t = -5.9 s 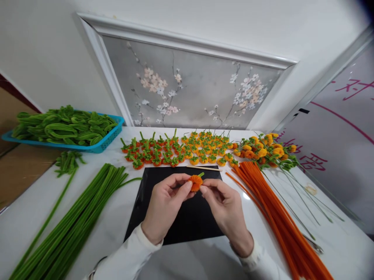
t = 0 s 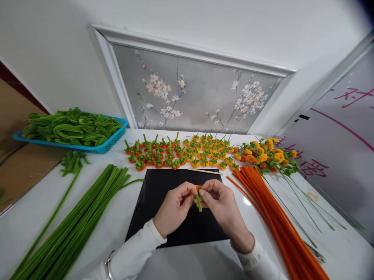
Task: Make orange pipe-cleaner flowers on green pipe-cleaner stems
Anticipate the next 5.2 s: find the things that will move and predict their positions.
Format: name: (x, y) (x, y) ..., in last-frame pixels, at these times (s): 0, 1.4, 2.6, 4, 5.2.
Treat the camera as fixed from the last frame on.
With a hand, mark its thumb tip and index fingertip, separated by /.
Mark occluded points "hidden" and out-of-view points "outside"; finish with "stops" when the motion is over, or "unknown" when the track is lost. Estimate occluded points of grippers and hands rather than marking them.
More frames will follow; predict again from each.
orange pipe-cleaner flower with green stem: (198, 193) (198, 192) (195, 194) (194, 186) (195, 193)
left hand: (195, 196)/(197, 197) (191, 194)/(199, 193) (193, 195)/(197, 193) (191, 183)/(194, 183) (196, 193)/(195, 194)
right hand: (198, 190)/(202, 192) (199, 191)/(202, 205) (202, 190)/(196, 192) (196, 193)/(198, 189) (198, 191)/(195, 193)

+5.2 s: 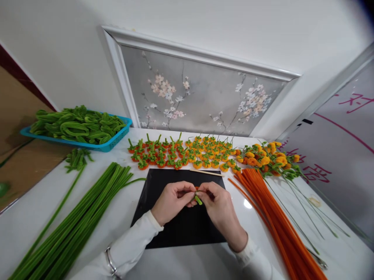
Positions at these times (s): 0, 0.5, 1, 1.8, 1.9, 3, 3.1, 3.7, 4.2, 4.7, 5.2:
right hand: (200, 192)/(197, 194) (203, 187)/(202, 198) (203, 196)/(199, 202) (203, 192)/(198, 192) (204, 191)/(199, 192) (201, 193)/(201, 192) (202, 194)/(200, 194) (202, 195)/(202, 198) (203, 196)/(201, 204) (207, 192)/(201, 194) (200, 200)/(201, 198)

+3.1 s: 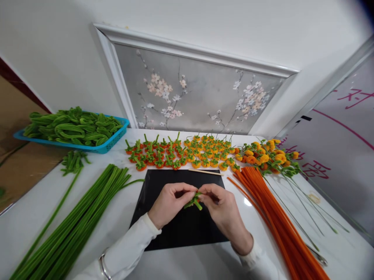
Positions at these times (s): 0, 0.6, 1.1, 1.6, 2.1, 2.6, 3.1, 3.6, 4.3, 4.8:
orange pipe-cleaner flower with green stem: (197, 198) (196, 198) (197, 198) (196, 195) (196, 194) (197, 195) (194, 196) (193, 197) (190, 201) (196, 194)
right hand: (201, 194)/(198, 194) (201, 195)/(201, 199) (202, 196)/(199, 205) (205, 192)/(200, 195) (198, 201)/(200, 198) (201, 192)/(201, 190) (202, 194)/(199, 191) (201, 196)/(198, 199) (199, 203)/(189, 200) (199, 194)/(199, 206)

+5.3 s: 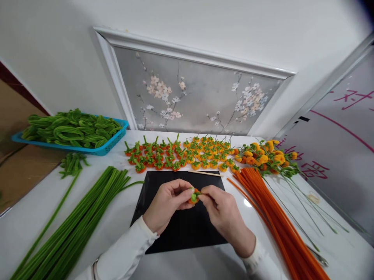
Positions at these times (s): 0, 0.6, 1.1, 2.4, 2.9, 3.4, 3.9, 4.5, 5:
orange pipe-cleaner flower with green stem: (195, 197) (199, 199) (197, 196) (192, 193) (198, 185) (199, 194) (198, 192) (197, 196) (202, 196)
left hand: (197, 190)/(194, 192) (200, 199)/(201, 196) (197, 196)/(197, 193) (193, 199)/(199, 188) (191, 190)/(194, 174) (196, 191)/(197, 186) (198, 202)/(200, 184) (200, 202)/(203, 195) (200, 210)/(205, 183)
right hand: (204, 194)/(201, 200) (206, 196)/(201, 199) (205, 198)/(200, 194) (207, 197)/(202, 181) (207, 189)/(203, 195) (199, 195)/(197, 201) (198, 198)/(197, 208) (207, 198)/(203, 187) (205, 201)/(205, 193)

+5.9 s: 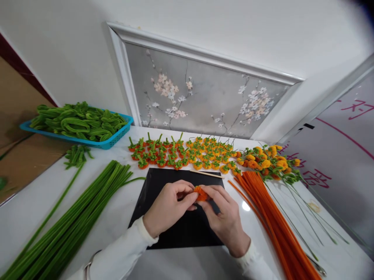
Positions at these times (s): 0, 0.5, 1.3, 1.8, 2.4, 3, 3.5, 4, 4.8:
orange pipe-cleaner flower with green stem: (200, 194) (198, 194) (203, 192) (199, 191) (200, 194) (197, 193) (197, 194) (196, 190) (194, 170)
left hand: (201, 194)/(202, 203) (202, 195)/(203, 199) (198, 196)/(200, 189) (197, 199)/(201, 187) (200, 196)/(199, 192) (198, 190)/(198, 184) (199, 193)/(200, 189) (197, 197)/(201, 183) (194, 187)/(195, 184)
right hand: (205, 199)/(198, 188) (201, 199)/(195, 190) (202, 199)/(203, 187) (204, 198)/(200, 184) (205, 194)/(200, 188) (205, 190)/(201, 187) (200, 192)/(198, 196) (206, 188)/(202, 194) (207, 173)/(203, 177)

